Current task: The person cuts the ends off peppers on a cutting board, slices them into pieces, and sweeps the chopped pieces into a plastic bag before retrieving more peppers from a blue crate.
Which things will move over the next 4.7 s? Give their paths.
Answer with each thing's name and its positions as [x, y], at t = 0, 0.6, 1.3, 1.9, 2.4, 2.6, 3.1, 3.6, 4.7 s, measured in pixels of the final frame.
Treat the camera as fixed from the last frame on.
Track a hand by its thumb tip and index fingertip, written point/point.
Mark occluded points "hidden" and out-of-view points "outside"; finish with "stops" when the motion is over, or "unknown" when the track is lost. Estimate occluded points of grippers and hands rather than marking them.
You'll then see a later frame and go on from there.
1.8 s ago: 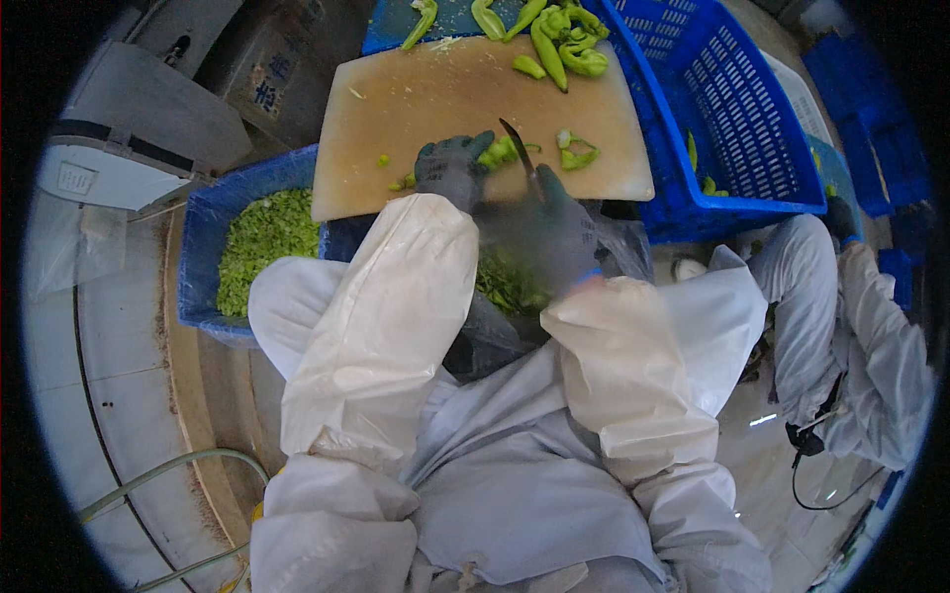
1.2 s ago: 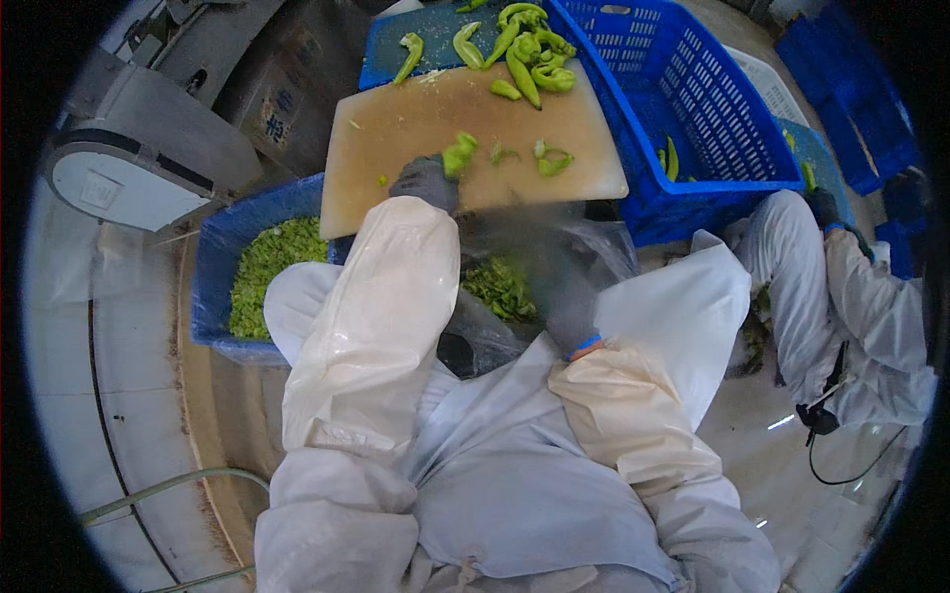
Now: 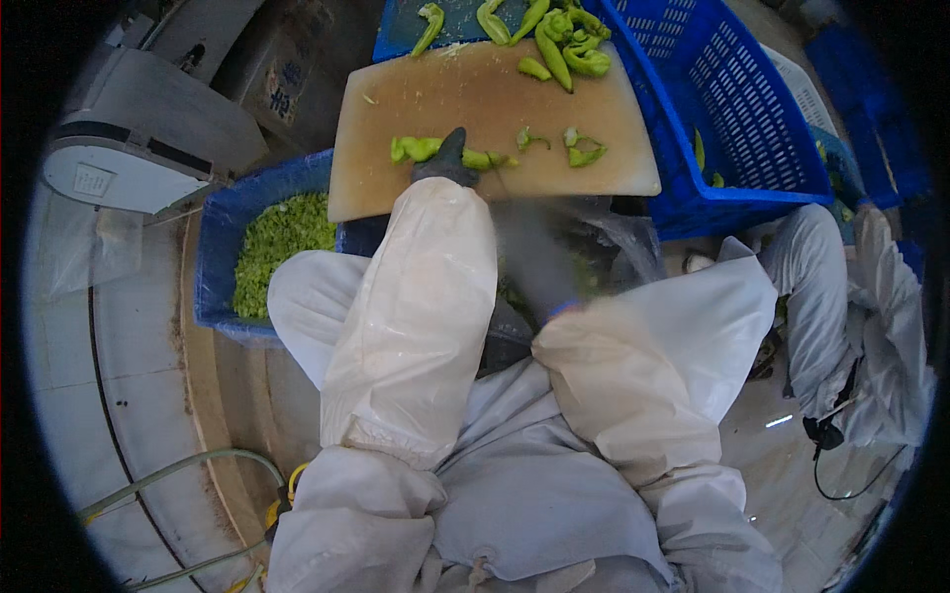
curved dark knife: [502, 185] [639, 169] [519, 160] [485, 129] [497, 153] [513, 169] [552, 213] [591, 261] [584, 220]
wrinkled green pepper: [441, 151] [495, 122] [468, 145] [481, 134] [495, 146] [500, 148] [491, 135] [483, 130] [519, 69]
pepper stem offcut: [585, 153] [612, 158] hidden hidden hidden hidden hidden hidden hidden
left hand: [462, 133]/[455, 146] [512, 107]/[506, 112] [469, 142]/[449, 139] [492, 139]/[480, 133] [485, 144]/[472, 141] [484, 142]/[471, 140] [509, 128]/[487, 122] [504, 155]/[489, 120] [512, 80]/[514, 75]
right hand: [510, 243]/[517, 213] [642, 200]/[645, 197] [539, 217]/[552, 189] [493, 162]/[510, 146] [523, 207]/[531, 192] [557, 275]/[565, 239] [584, 281]/[601, 250] [588, 283]/[599, 260] [591, 273]/[596, 252]

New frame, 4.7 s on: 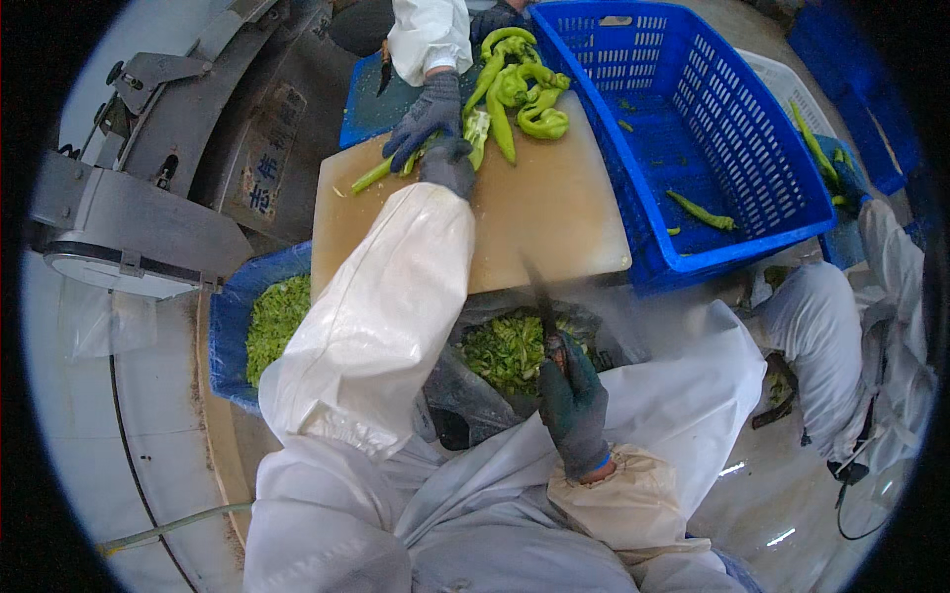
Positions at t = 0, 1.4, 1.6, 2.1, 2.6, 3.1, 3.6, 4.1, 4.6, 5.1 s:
curved dark knife: [543, 308] [539, 305] [535, 309] [542, 299] [524, 273] [512, 223] [523, 273] [546, 297] [480, 259] [517, 298]
wrinkled green pepper: [473, 139] [375, 142] [375, 142] [375, 142] [375, 142] [375, 142] hidden hidden hidden hidden
long slender green pepper: [500, 126] [489, 107] [472, 95] [439, 208] [458, 223] [453, 230] [459, 228] [442, 239] [405, 248] [407, 248]
left hand: [466, 154]/[469, 148] [517, 142]/[490, 122] [501, 124]/[475, 108] [413, 256]/[400, 228] [449, 252]/[463, 209] [450, 263]/[462, 221] [458, 256]/[457, 218] [427, 222]/[430, 223] [411, 239]/[399, 232] [397, 225]/[403, 228]
right hand: [553, 367]/[561, 341] [551, 369]/[554, 345] [546, 372]/[547, 349] [546, 366]/[556, 343] [538, 341]/[554, 310] [524, 261]/[533, 242] [532, 337]/[548, 308] [554, 350]/[568, 329] [495, 314]/[509, 282] [533, 360]/[547, 330]

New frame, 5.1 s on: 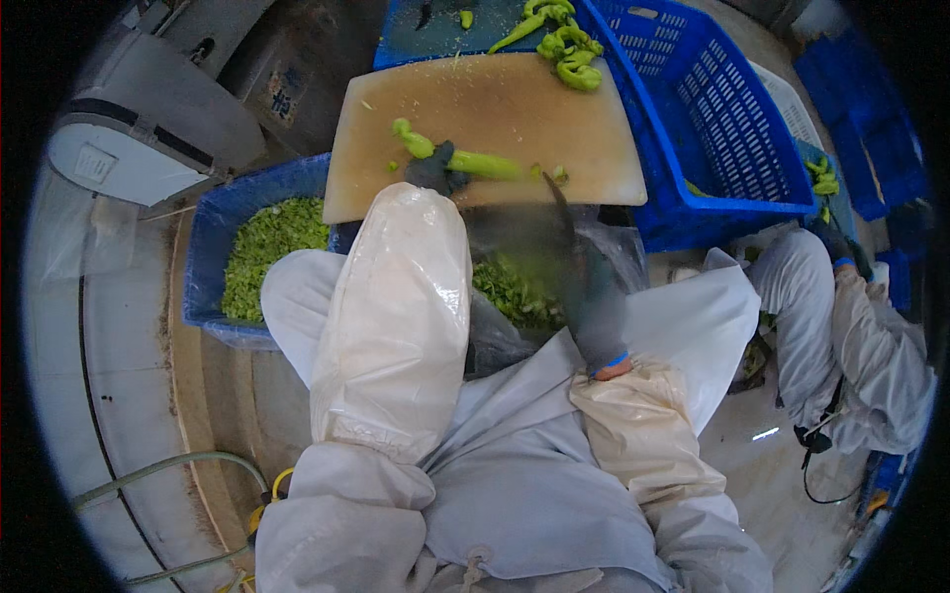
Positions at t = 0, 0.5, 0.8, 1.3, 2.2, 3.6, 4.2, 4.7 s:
curved dark knife: [563, 215] [542, 165] [516, 125] [487, 115] hidden hidden [536, 254] [560, 251]
long slender green pepper: [459, 160] [495, 162] [485, 154] [489, 156] [496, 161] [490, 140] [414, 110] [498, 53]
left hand: [448, 140]/[448, 146] [502, 161]/[471, 132] [488, 155]/[466, 126] unknown
right hand: [571, 271]/[582, 248] [557, 212]/[568, 190] [524, 149]/[530, 139] [492, 147]/[490, 130] [548, 203]/[533, 207] [582, 280]/[582, 255] [550, 286]/[554, 255] [573, 290]/[580, 260]

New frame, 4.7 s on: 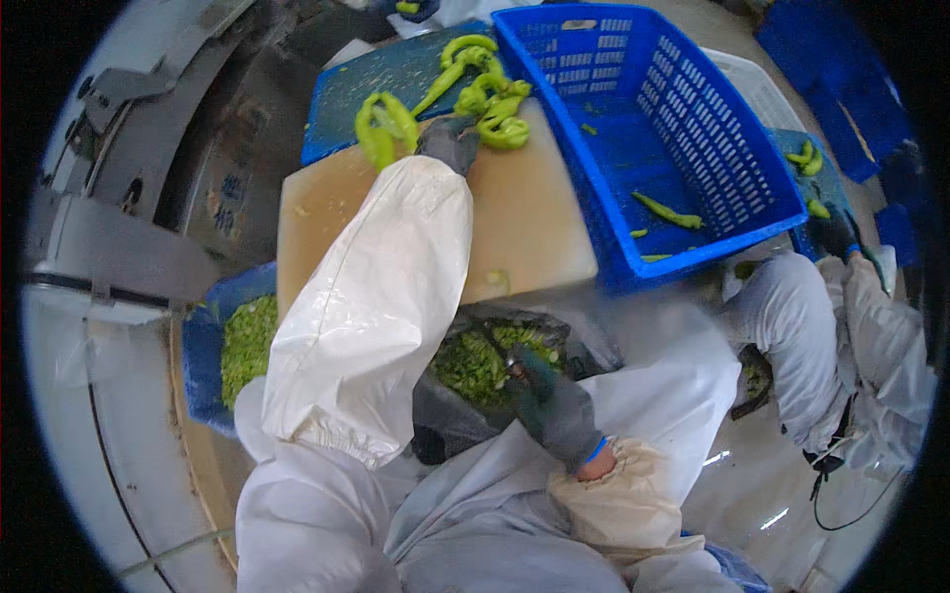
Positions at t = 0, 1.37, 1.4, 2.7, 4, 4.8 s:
curved dark knife: [499, 350] hidden hidden [568, 281] [502, 300] [503, 283]
curled green pepper: [503, 132] [503, 132] [503, 132] [496, 203] [471, 229] [474, 230]
left hand: [478, 136]/[472, 119] [442, 344]/[455, 324] [450, 348]/[462, 329] [468, 213]/[477, 196] [454, 237]/[450, 206] [458, 238]/[454, 197]
right hand: [516, 390]/[523, 354] [543, 357]/[551, 328] [546, 359]/[552, 333] [576, 343]/[581, 324] [504, 334]/[516, 309] [486, 310]/[493, 288]

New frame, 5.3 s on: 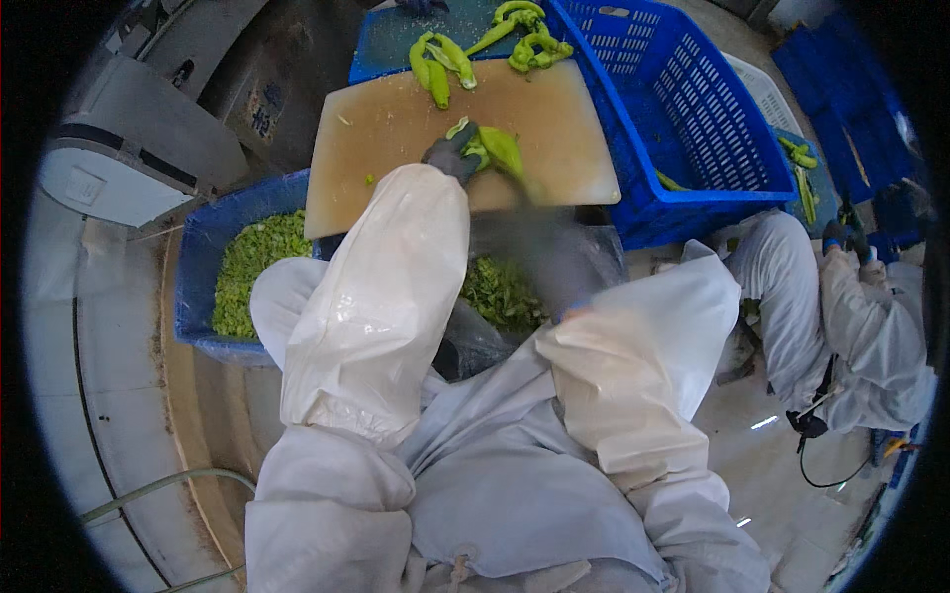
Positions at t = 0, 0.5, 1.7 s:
curved dark knife: [522, 196] [520, 173] [510, 200]
curled green pepper: [494, 148] [435, 159] [465, 163]
left hand: [477, 159]/[476, 122] [425, 161]/[425, 152] [467, 178]/[424, 136]
right hand: [528, 239]/[535, 224] [529, 207]/[537, 195] [531, 250]/[541, 220]

